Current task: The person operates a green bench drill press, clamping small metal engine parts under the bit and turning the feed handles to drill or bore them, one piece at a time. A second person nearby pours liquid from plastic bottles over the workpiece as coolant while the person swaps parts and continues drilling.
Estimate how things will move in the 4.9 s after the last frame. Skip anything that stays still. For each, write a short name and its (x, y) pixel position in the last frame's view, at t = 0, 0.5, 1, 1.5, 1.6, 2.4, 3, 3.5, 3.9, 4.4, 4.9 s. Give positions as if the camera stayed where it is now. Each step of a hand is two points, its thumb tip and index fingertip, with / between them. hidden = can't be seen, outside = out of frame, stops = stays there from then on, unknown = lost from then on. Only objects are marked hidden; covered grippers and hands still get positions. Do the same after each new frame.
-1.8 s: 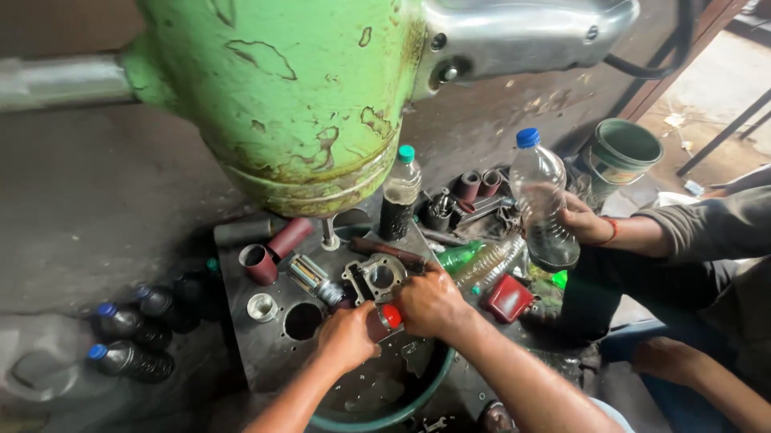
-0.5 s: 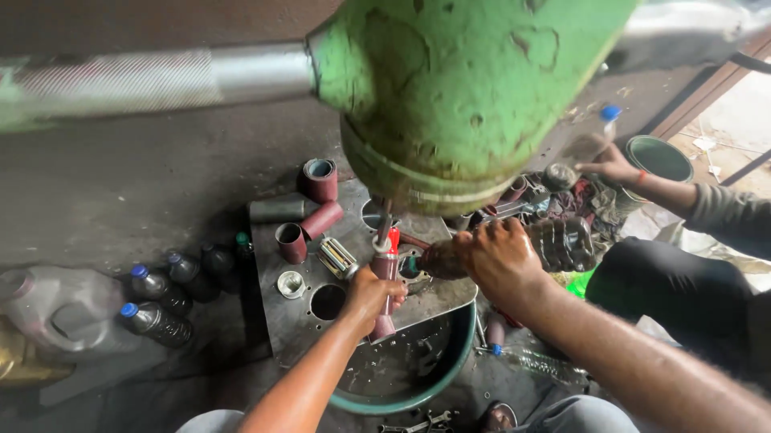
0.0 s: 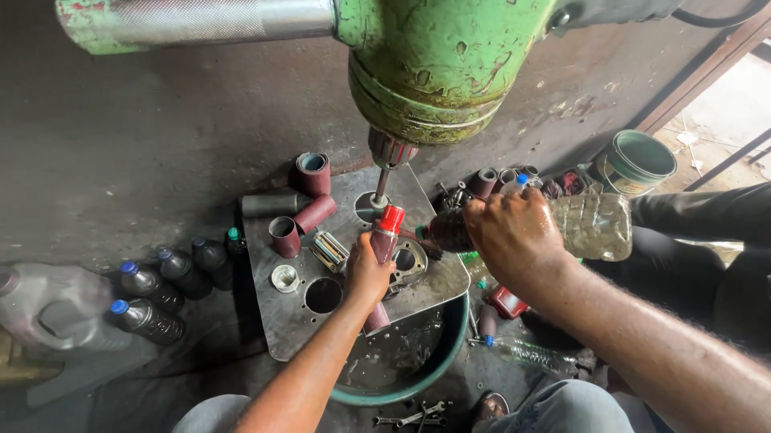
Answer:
red-topped honing tool wrapped in sandpaper: (383, 241) (388, 237) (396, 268) (393, 270) (390, 253) (385, 235) (381, 232) (392, 241) (395, 241) (400, 242) (403, 244)
clear teal-capped bottle of dark oil: (532, 229) (546, 220) (548, 210) (565, 204) (557, 211) (563, 222) (538, 240) (462, 171) (445, 170) (421, 169) (421, 169)
left hand: (394, 264)/(374, 236) (397, 261)/(375, 229) (403, 256)/(395, 243) (410, 258)/(405, 254) (409, 257)/(401, 246) (403, 247)/(392, 222) (400, 250)/(390, 221) (400, 261)/(391, 234) (407, 261)/(394, 223) (415, 258)/(408, 232) (408, 272)/(402, 229)
right hand: (485, 231)/(494, 214) (490, 227)/(503, 213) (493, 223)/(499, 207) (508, 224)/(514, 212) (504, 222)/(514, 209) (492, 235)/(508, 221) (496, 240)/(502, 229) (434, 197)/(467, 162) (405, 185)/(429, 162) (394, 223)/(417, 214) (402, 249)/(400, 227)

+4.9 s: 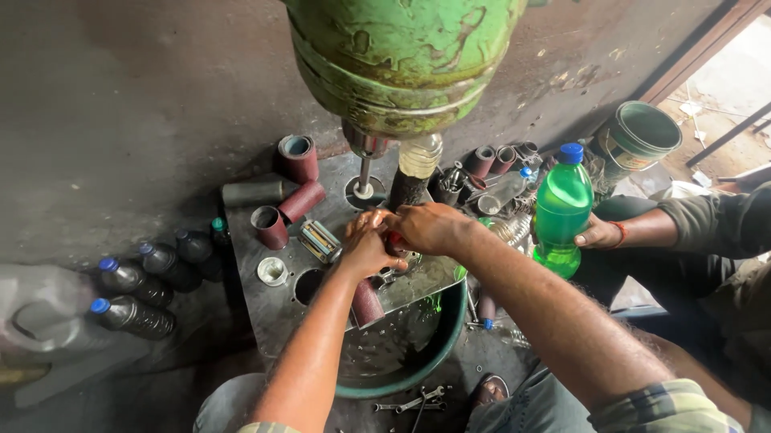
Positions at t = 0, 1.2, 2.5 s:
red-topped honing tool wrapped in sandpaper: (394, 244) hidden (368, 228)
green drill with two metal handles: (398, 42) (546, 58) outside
left hand: (402, 271)/(394, 225) (406, 226)/(402, 220) (392, 147)/(356, 103)
right hand: (393, 250)/(389, 227) (436, 240)/(424, 227) (483, 64)/outside

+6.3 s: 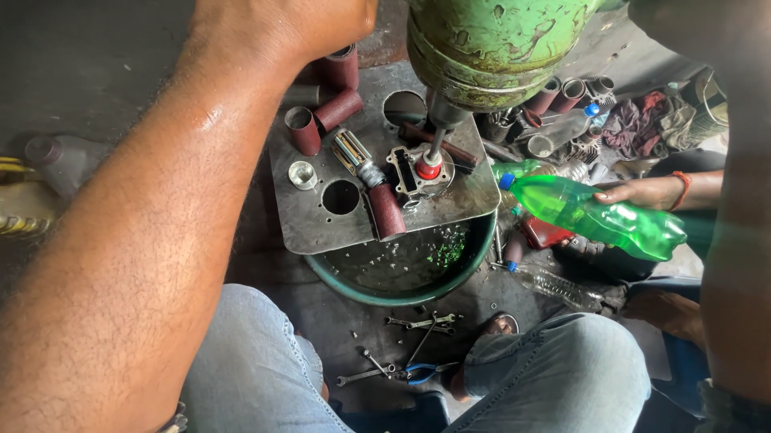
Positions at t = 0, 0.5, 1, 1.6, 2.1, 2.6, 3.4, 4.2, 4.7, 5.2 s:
green drill with two metal handles: (496, 30) (495, 33) (491, 26) (485, 25) outside outside (481, 29) (511, 1) (508, 21) (496, 32)

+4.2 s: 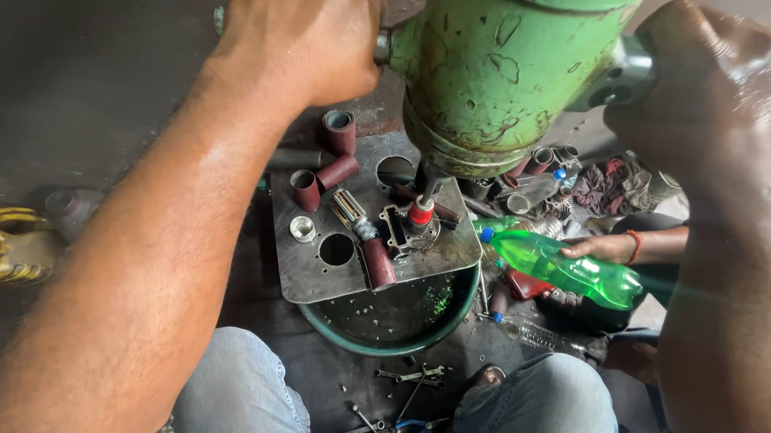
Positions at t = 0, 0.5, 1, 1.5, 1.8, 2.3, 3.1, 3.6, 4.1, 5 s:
green drill with two metal handles: (506, 66) (504, 82) (492, 89) (507, 72) (491, 81) (490, 93) (492, 95) (496, 99) (493, 71) (487, 72)
left hand: (353, 60)/(353, 31) (362, 93)/(356, 52) (370, 127)/(358, 125) (349, 92)/(352, 80) (350, 111)/(368, 72) (372, 136)/(361, 133) (346, 119)/(348, 99) (378, 139)/(373, 136) (337, 96)/(349, 69) (361, 110)/(351, 101)
right hand: (613, 108)/(642, 54) (609, 121)/(633, 58) (569, 108)/(577, 62) (623, 95)/(623, 63) (602, 116)/(617, 94) (560, 92)/(574, 68) (582, 131)/(606, 102) (560, 107)/(567, 74) (597, 118)/(618, 82) (565, 104)/(578, 61)

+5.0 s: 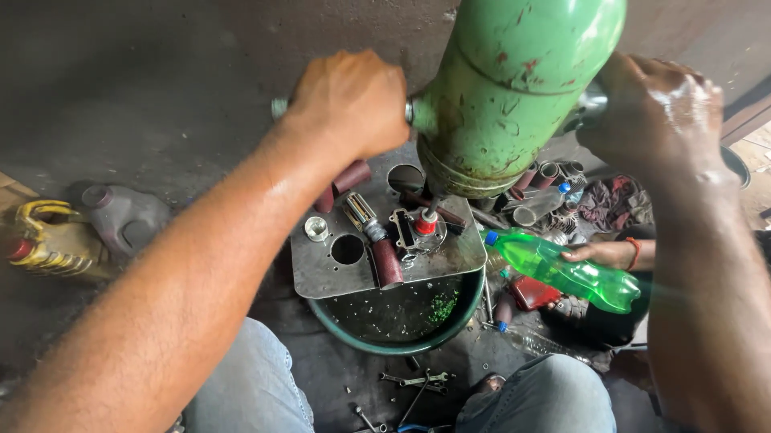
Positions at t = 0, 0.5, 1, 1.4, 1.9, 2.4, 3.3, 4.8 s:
green drill with two metal handles: (508, 87) (502, 103) (508, 104) (508, 89) (497, 118) (504, 92) stops
left hand: (386, 119)/(376, 110) (364, 118)/(383, 97) (392, 152)/(385, 148) (365, 114)/(382, 96) (380, 152)/(373, 148) (365, 128)/(374, 117) (385, 140)/(374, 135) (370, 114)/(398, 97)
right hand: (583, 119)/(597, 79) (596, 141)/(623, 123) (554, 111)/(571, 93) (597, 139)/(616, 112) (576, 145)/(586, 118) (601, 138)/(605, 114) (583, 128)/(596, 98) (610, 129)/(631, 129)

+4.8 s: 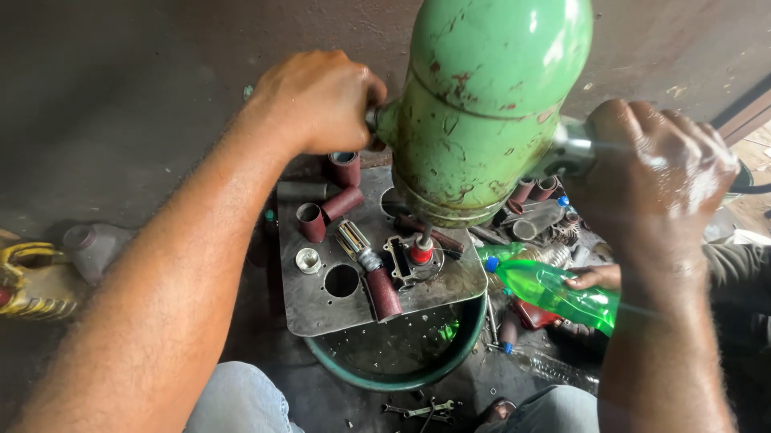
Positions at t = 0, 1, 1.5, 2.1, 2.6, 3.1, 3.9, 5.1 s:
green drill with two metal handles: (482, 108) (477, 104) (487, 122) (477, 115) (485, 114) (476, 111) (477, 98) (465, 111)
left hand: (351, 132)/(378, 115) (345, 127)/(370, 114) (379, 169)/(373, 163) (352, 142)/(379, 116) (378, 159)/(371, 149) (356, 128)/(375, 116) (344, 111)/(366, 95) (346, 139)/(371, 122)
right hand: (584, 137)/(602, 136) (579, 127)/(600, 126) (556, 143)/(562, 113) (571, 134)/(591, 140) (557, 135)/(566, 108) (571, 133)/(587, 131) (567, 136)/(596, 120) (560, 140)/(574, 135)

